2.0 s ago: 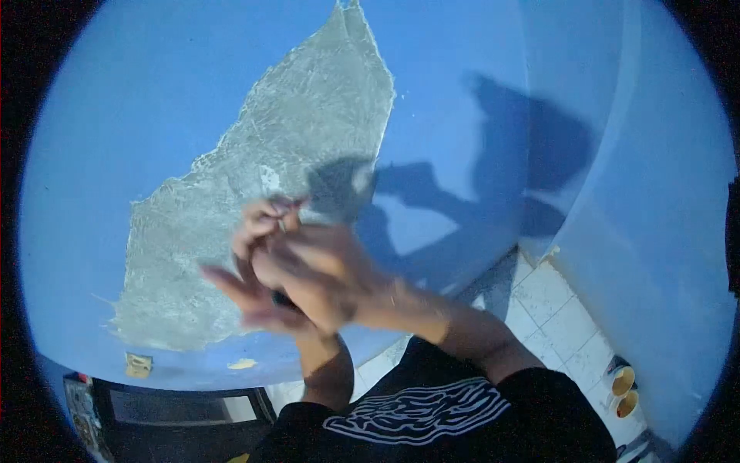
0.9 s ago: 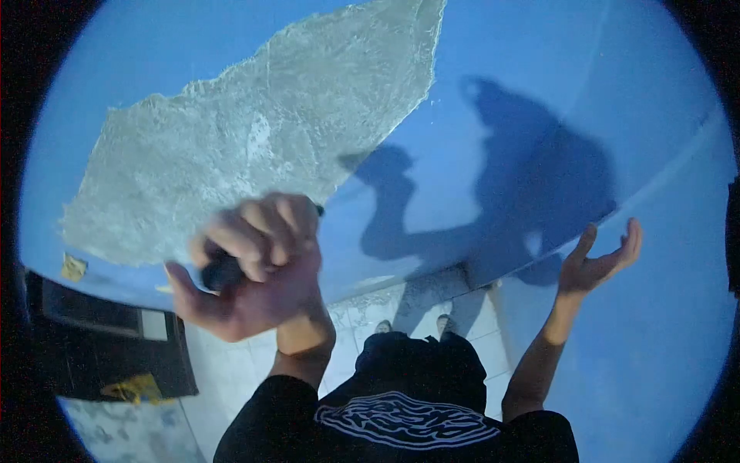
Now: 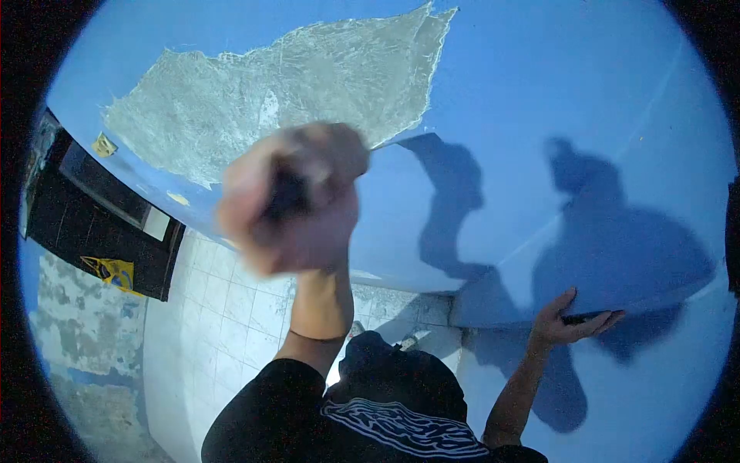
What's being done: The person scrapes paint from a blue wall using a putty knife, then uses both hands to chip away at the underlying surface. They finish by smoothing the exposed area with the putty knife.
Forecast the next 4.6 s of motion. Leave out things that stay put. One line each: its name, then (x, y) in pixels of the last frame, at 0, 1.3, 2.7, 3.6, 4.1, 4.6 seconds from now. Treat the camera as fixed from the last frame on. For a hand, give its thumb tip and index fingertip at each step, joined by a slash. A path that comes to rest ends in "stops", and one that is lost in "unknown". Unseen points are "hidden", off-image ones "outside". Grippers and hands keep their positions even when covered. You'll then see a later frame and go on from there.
black-handled putty knife: (335, 164) (303, 155) (272, 151) (291, 170) (271, 174) (270, 179)
left hand: (242, 184)/(308, 196) (205, 160)/(259, 174) (156, 200)/(210, 210) (194, 195)/(246, 209) (180, 222)/(226, 222) (199, 208)/(245, 203)
right hand: (575, 289)/(612, 306) (575, 290)/(612, 308) (608, 269)/(655, 291) (607, 275)/(656, 296) stops

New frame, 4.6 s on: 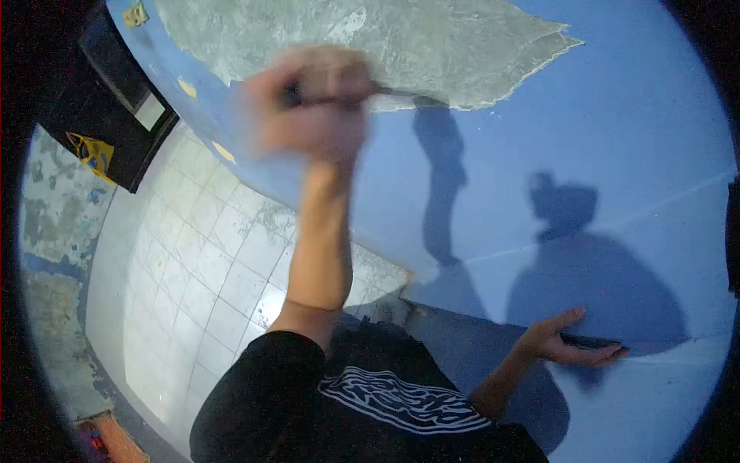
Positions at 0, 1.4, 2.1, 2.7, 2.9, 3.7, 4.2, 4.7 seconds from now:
black-handled putty knife: (368, 89) (348, 110) (343, 92) (291, 103) (316, 107) (280, 113) (287, 116) (281, 125)
left hand: (268, 84)/(320, 102) (265, 90)/(311, 127) (233, 79)/(282, 112) (198, 124)/(263, 130) (204, 114)/(268, 128) (209, 127)/(263, 144) (205, 150)/(254, 153) (211, 138)/(249, 158)

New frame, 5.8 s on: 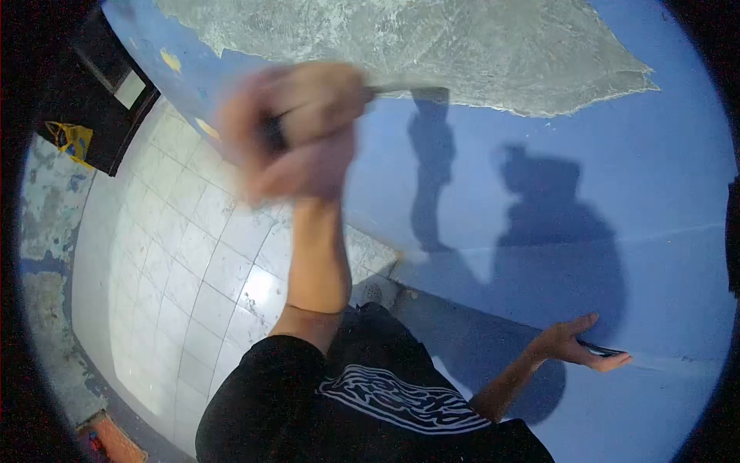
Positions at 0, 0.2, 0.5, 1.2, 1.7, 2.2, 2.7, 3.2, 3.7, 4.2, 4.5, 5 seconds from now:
black-handled putty knife: (361, 96) (333, 104) (327, 93) (309, 102) (293, 106) (292, 111) (326, 202) (369, 98) (334, 104) (386, 114) (374, 115) (310, 104)
left hand: (228, 106)/(282, 146) (205, 144)/(285, 145) (193, 120)/(256, 141) (200, 119)/(260, 136) (196, 111)/(257, 136) (205, 106)/(260, 134) (291, 162)/(316, 182) (246, 78)/(297, 92) (198, 136)/(266, 143) (265, 112)/(328, 118) (247, 127)/(325, 123) (186, 150)/(256, 150)

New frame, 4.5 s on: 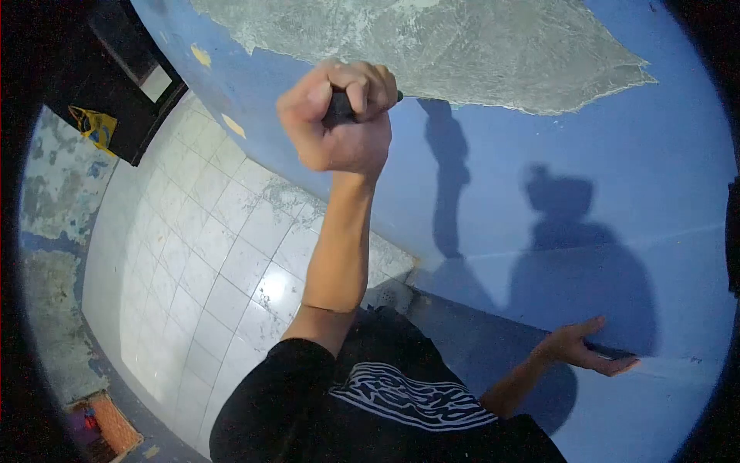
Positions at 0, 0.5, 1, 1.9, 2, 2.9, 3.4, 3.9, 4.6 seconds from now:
black-handled putty knife: (392, 98) (338, 87) (333, 92) (338, 102) (314, 99) (299, 90) (348, 97) (354, 101) (393, 98)
left hand: (284, 101)/(350, 105) (228, 117)/(289, 124) (252, 88)/(296, 105) (258, 113)/(292, 122) (235, 119)/(275, 126) (245, 99)/(290, 120) (281, 73)/(320, 101) (255, 94)/(303, 109) (308, 78)/(354, 104)

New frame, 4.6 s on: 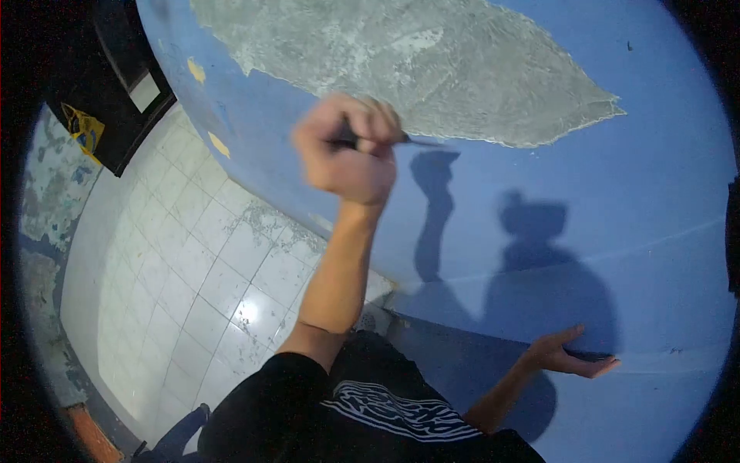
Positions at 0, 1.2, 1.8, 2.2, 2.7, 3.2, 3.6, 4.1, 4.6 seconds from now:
black-handled putty knife: (397, 137) (469, 134) (505, 105) (464, 97) (478, 131) (456, 105) (509, 167) (522, 185) (518, 187)
left hand: (323, 113)/(362, 140) (403, 72)/(432, 109) (401, 36)/(457, 110) (378, 53)/(424, 107) (385, 93)/(428, 133) (354, 73)/(413, 121) (486, 115)/(493, 154) (502, 128)/(509, 165) (436, 129)/(478, 174)

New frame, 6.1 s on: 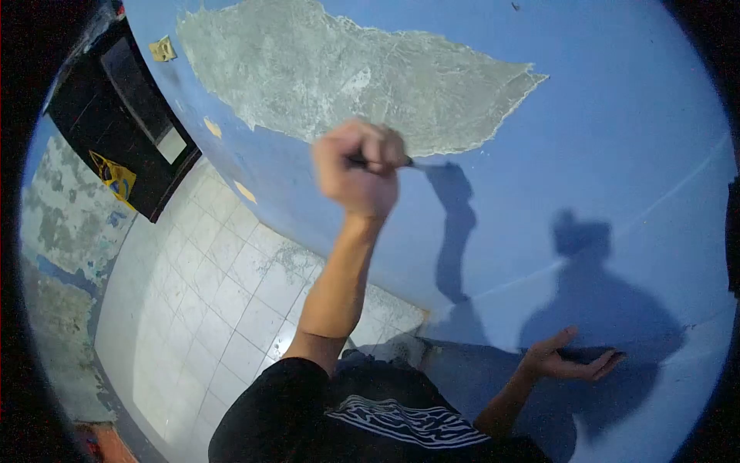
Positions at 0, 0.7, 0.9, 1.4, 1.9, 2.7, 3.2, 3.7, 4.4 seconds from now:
black-handled putty knife: (402, 161) (386, 150) (329, 136) (386, 155) (371, 167) (367, 168) (322, 157) (344, 156) (298, 159)
left hand: (344, 129)/(359, 161) (316, 134)/(338, 157) (243, 144)/(278, 166) (309, 144)/(335, 166) (290, 150)/(323, 170) (292, 154)/(326, 173) (247, 167)/(282, 179) (265, 170)/(304, 174) (234, 181)/(266, 187)

